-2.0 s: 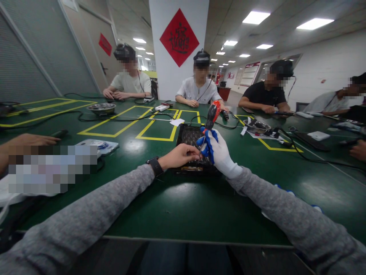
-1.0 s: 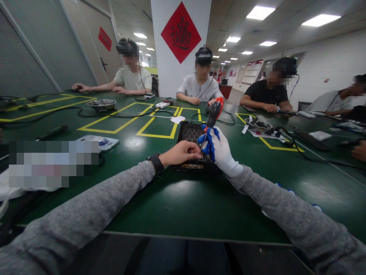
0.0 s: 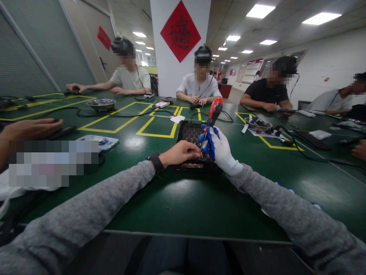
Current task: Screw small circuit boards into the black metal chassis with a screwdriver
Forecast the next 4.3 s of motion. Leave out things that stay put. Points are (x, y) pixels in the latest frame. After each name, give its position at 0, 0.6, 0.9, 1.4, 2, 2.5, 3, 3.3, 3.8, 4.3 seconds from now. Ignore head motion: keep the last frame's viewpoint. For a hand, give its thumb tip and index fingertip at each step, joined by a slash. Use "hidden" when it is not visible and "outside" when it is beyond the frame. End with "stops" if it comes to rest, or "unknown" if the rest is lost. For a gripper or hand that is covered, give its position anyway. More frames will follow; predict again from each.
red and black screwdriver: (210, 123) (211, 123) (212, 124) (211, 124) (216, 124) (220, 132) (220, 131) (227, 130) stops
left hand: (201, 156)/(202, 157) (201, 157)/(201, 157) (202, 156)/(201, 156) (201, 156)/(200, 156) (200, 153)/(199, 151) (191, 151)/(185, 150) (194, 150)/(185, 150) (193, 149)/(193, 144) (195, 149)/(195, 146) (195, 150)/(195, 148)
right hand: (211, 128)/(205, 129) (212, 127)/(206, 128) (213, 128)/(207, 127) (211, 128)/(205, 127) (215, 127)/(210, 126) (213, 130)/(214, 130) (213, 130)/(214, 131) (222, 127)/(219, 129) stops

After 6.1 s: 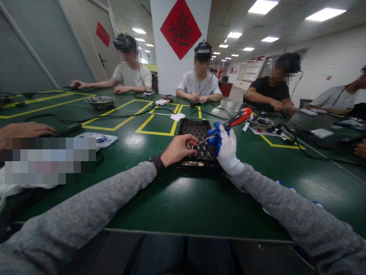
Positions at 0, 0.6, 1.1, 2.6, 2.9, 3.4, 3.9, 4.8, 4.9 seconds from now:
left hand: (196, 152)/(198, 143) (196, 151)/(199, 144) (195, 150)/(199, 143) (198, 150)/(198, 141) (197, 150)/(198, 141) (197, 150)/(199, 142) (196, 143)/(196, 141) (193, 145)/(193, 149) (193, 145)/(193, 149)

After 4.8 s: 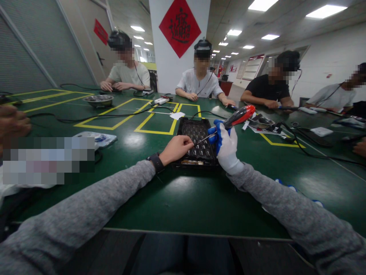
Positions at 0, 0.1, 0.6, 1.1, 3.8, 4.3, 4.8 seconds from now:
red and black screwdriver: (227, 125) (227, 125) (220, 124) (218, 127) (221, 126) (223, 126) (225, 125)
left hand: (193, 144)/(192, 148) (193, 144)/(192, 148) (192, 144)/(191, 150) (191, 144)/(190, 149) (203, 148)/(200, 160) (203, 148)/(200, 160) (204, 148)/(201, 156)
right hand: (222, 124)/(218, 122) (222, 124)/(217, 122) (214, 126)/(213, 120) (209, 128)/(214, 125) (220, 125)/(215, 128) unknown

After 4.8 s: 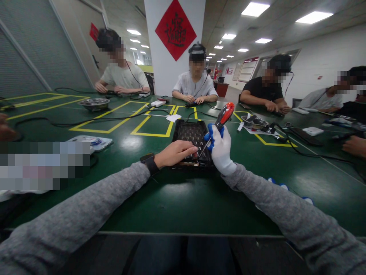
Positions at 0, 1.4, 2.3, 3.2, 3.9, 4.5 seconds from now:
red and black screwdriver: (218, 128) (208, 124) stops
left hand: (198, 150)/(196, 157) (202, 154)/(200, 156) (201, 155)/(200, 156) (203, 158)/(198, 156) (202, 156)/(200, 157) (201, 154)/(200, 157)
right hand: (215, 126)/(212, 129) (210, 126)/(202, 125) (209, 125)/(202, 126) stops

